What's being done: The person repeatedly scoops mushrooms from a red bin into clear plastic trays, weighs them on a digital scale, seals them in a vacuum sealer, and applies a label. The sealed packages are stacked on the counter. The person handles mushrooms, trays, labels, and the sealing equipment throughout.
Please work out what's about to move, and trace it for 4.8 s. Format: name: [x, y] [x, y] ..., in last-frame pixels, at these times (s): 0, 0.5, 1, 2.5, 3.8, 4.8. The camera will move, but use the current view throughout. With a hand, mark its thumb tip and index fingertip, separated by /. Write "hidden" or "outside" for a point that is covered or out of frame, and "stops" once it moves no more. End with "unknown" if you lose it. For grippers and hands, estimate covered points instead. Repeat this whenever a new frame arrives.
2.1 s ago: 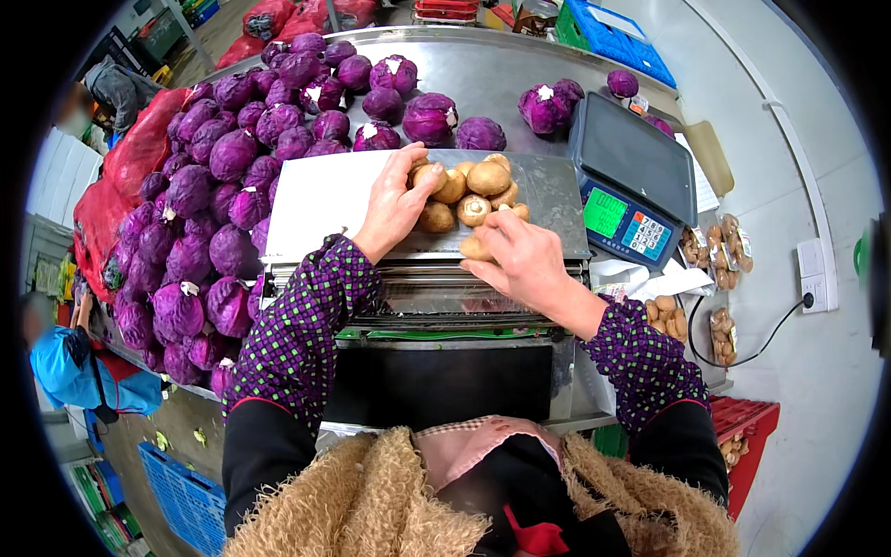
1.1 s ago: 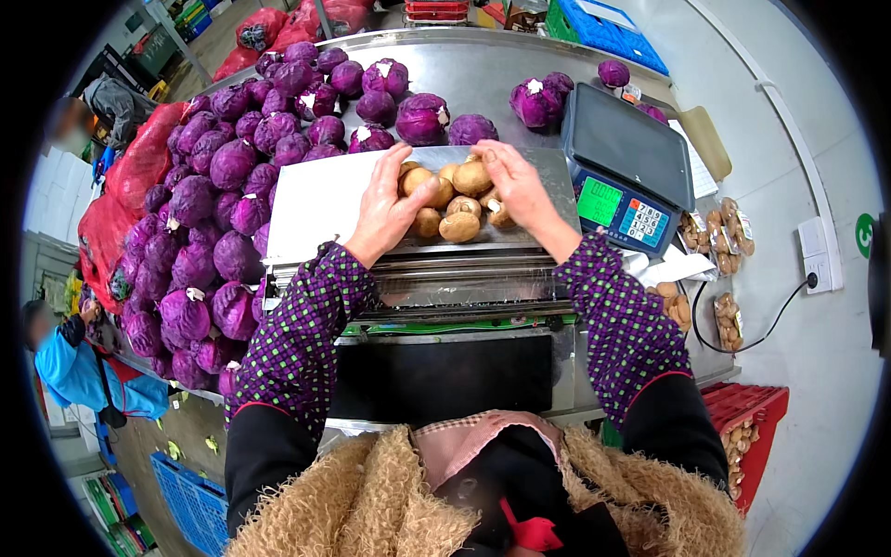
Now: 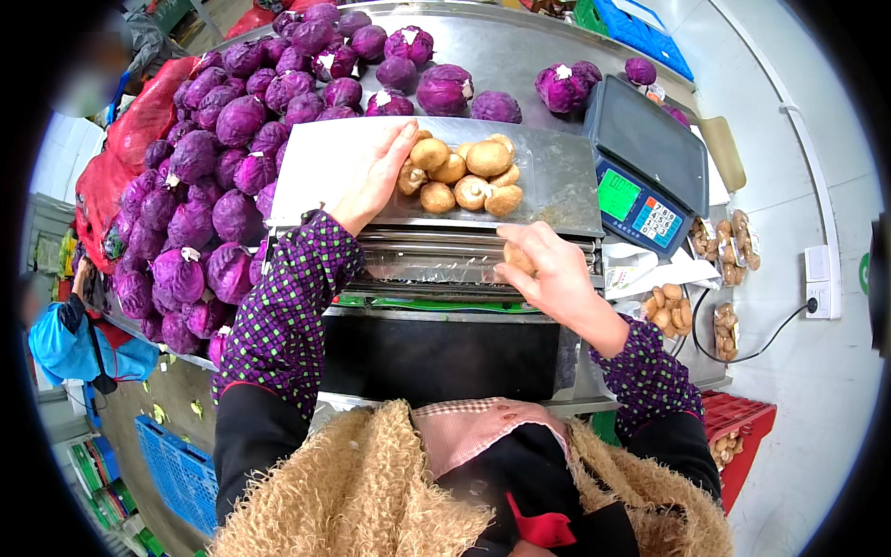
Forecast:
clear tray of brown mushrooms: [461, 174] [453, 174] [466, 172] [466, 172] [411, 328] [428, 344]
brown mushroom: [518, 258] [474, 182] [473, 186] [473, 186] hidden hidden
sheet of clear plastic film: hidden hidden hidden [461, 297] [426, 323] [432, 343]
left hand: [410, 131]/[420, 124] [428, 156]/[421, 130] [383, 163]/[380, 142] [295, 255]/[295, 299] [319, 307]/[320, 301] [299, 335]/[309, 347]
right hand: [502, 267]/[504, 236] [465, 191]/[465, 159] [546, 189]/[553, 164] [643, 293]/[631, 329] [518, 352]/[517, 339] [541, 338]/[533, 344]

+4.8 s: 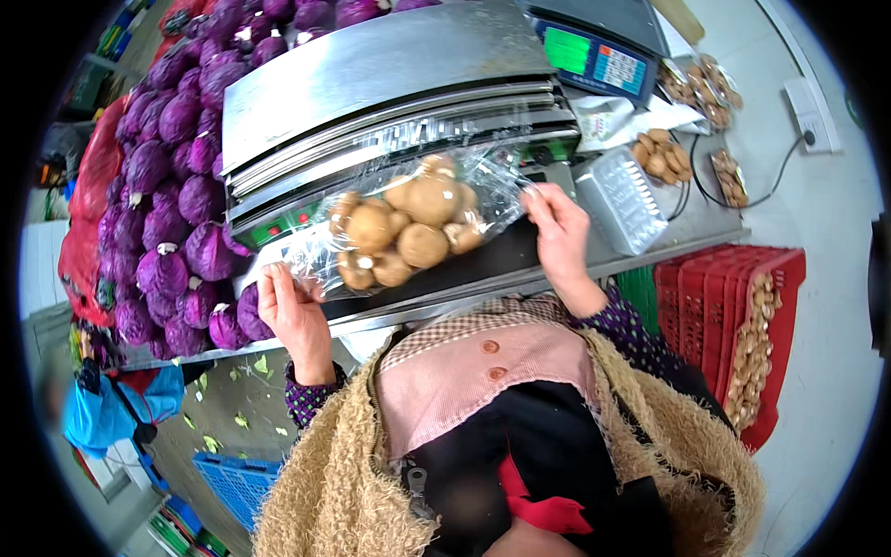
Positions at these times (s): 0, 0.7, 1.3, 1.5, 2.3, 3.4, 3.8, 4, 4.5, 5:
clear tray of brown mushrooms: [404, 223] [485, 313] [643, 331] [641, 253] [722, 222] stops
clear tray of brown mushrooms: [661, 156] [661, 156] [661, 156] [661, 156] [660, 160] [622, 12] [597, 5] stops
sheet of clear plastic film: [406, 219] [487, 308] [648, 325] [642, 253] [722, 222] stops
left hand: [275, 263]/[288, 272] [467, 325]/[458, 314] [624, 319]/[614, 297] [625, 209]/[613, 228] [622, 164]/[617, 123] [586, 18]/outside [539, 8]/outside outside outside outside
right hand: [529, 194]/[523, 204] [492, 313]/[490, 308] [635, 319]/[579, 312] [681, 262]/[636, 232] [693, 173]/[688, 178] [647, 17]/[642, 19] [639, 20]/[637, 20] [668, 42]/[662, 44] [667, 39]/[661, 41] [683, 51]/[679, 49]

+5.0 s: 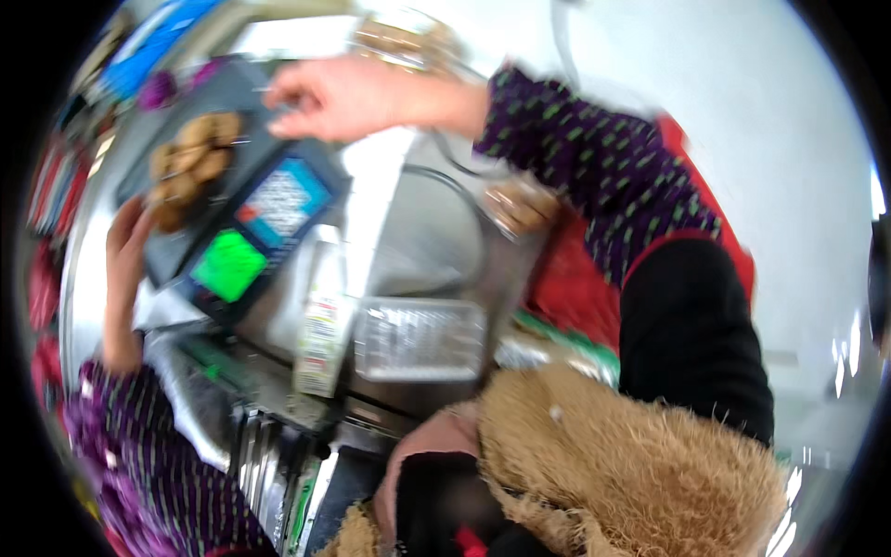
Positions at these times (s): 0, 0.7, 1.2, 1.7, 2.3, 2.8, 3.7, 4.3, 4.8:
clear tray of brown mushrooms: [192, 164] [192, 164] [192, 164] [192, 164] [192, 164] [192, 164] [180, 459] [187, 488] [187, 488]
brown mushroom: hidden [661, 261] [639, 230] [658, 143] [177, 145] [185, 150] [169, 477] [181, 512] [181, 512]
left hand: [149, 204]/[146, 183] [181, 276]/[176, 268] [180, 277]/[177, 271] [213, 285]/[207, 278] [158, 194]/[146, 200] [136, 158]/[138, 176] [148, 463]/[152, 449] [211, 518]/[203, 517] outside
right hand: [293, 107]/[298, 90] [672, 259]/[670, 250] [637, 237]/[641, 227] [650, 163]/[653, 136] [180, 157]/[174, 142] [239, 57]/[263, 59] [148, 425]/[153, 393] [230, 411]/[233, 379] [251, 548]/[283, 550]

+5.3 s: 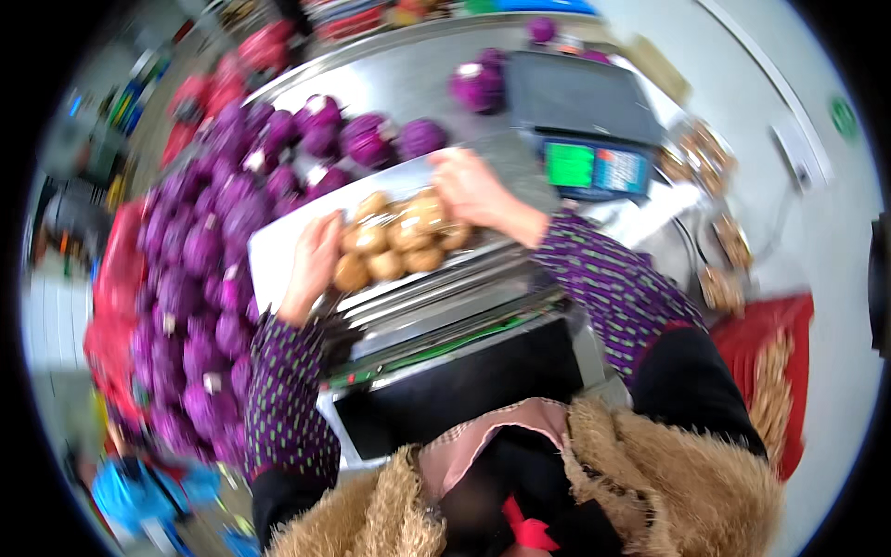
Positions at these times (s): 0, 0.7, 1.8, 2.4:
clear tray of brown mushrooms: [398, 240] [443, 373] [515, 504] [634, 303]
sheet of clear plastic film: [398, 234] [446, 370] [528, 502] [637, 304]
left hand: [326, 228]/[333, 225] [343, 392]/[348, 391] [533, 453]/[535, 427] [633, 274]/[627, 271]
right hand: [430, 184]/[432, 181] [524, 345]/[520, 345] [475, 476]/[457, 461] [713, 289]/[720, 268]

